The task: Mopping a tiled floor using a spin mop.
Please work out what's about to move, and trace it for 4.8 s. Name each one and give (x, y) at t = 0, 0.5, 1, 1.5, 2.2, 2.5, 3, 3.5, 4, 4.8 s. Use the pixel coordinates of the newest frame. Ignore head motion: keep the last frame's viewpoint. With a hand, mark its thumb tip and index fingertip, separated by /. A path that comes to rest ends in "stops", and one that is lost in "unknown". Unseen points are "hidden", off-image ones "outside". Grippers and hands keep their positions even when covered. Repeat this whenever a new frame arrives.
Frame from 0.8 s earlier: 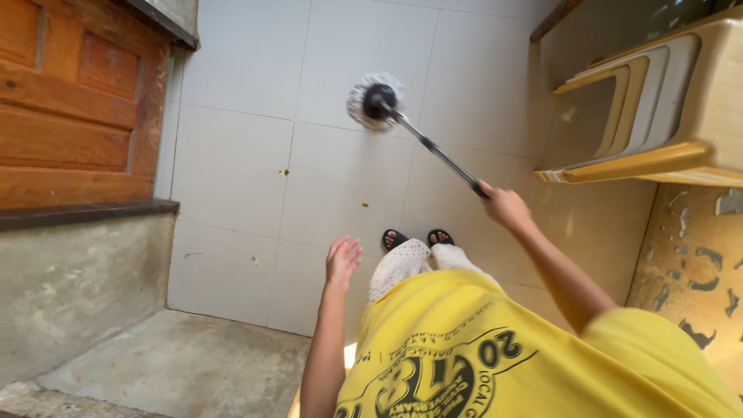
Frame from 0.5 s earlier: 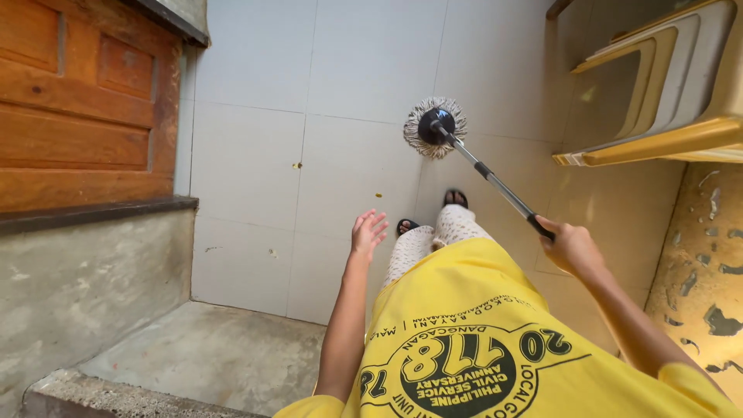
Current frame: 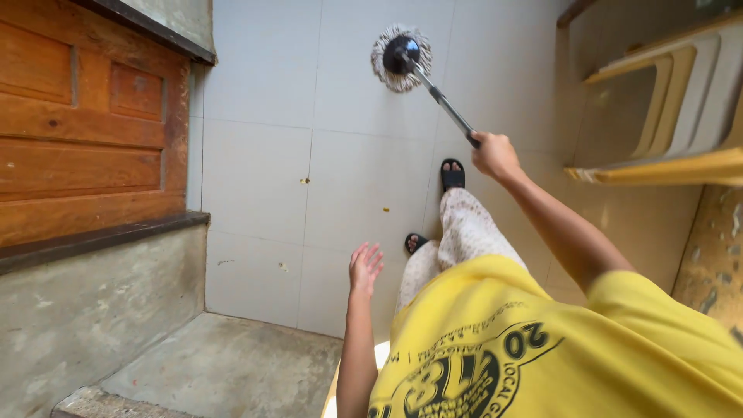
spin mop with round head: (428, 86) outside (426, 101) (373, 52) (394, 33) (485, 113) (497, 46) outside (507, 112) (524, 36)
left hand: (364, 249)/(367, 244) (368, 234)/(370, 230) (364, 226)/(367, 221) (361, 237)/(363, 231) (367, 234)/(370, 229) (377, 225)/(380, 220) (388, 207)/(392, 203) (375, 201)/(378, 197) (383, 234)/(387, 228) (391, 212)/(395, 209)
right hand: (479, 149)/(473, 133) (433, 43)/(426, 24) (532, 164)/(516, 143) (443, 108)/(437, 93) (471, 97)/(463, 81) (563, 209)/(559, 187) (541, 141)/(542, 121) (505, 23)/(509, 3) (557, 209)/(556, 191) (547, 125)/(552, 109)

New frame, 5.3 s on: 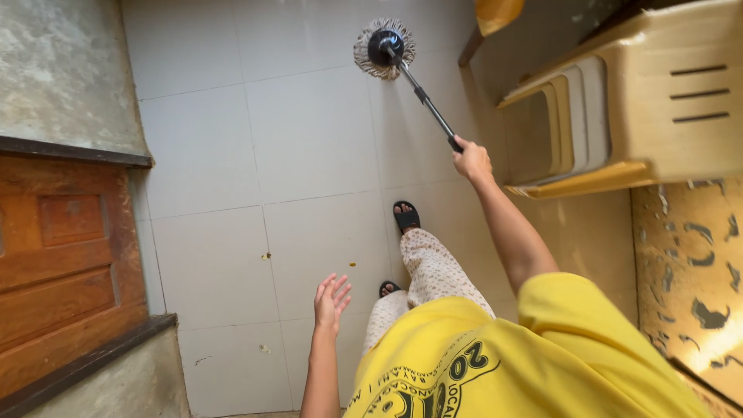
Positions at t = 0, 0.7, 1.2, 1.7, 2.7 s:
spin mop with round head: (411, 80) (485, 197) (448, 56) (455, 138) (477, 208)
left hand: (331, 283)/(335, 275) (361, 292)/(365, 286) (334, 266)/(338, 260) (347, 292)/(352, 282) (365, 335)/(366, 323)
right hand: (455, 154)/(456, 136) (537, 300)/(538, 278) (473, 131)/(477, 113) (488, 217)/(491, 193) (471, 114)/(463, 102)

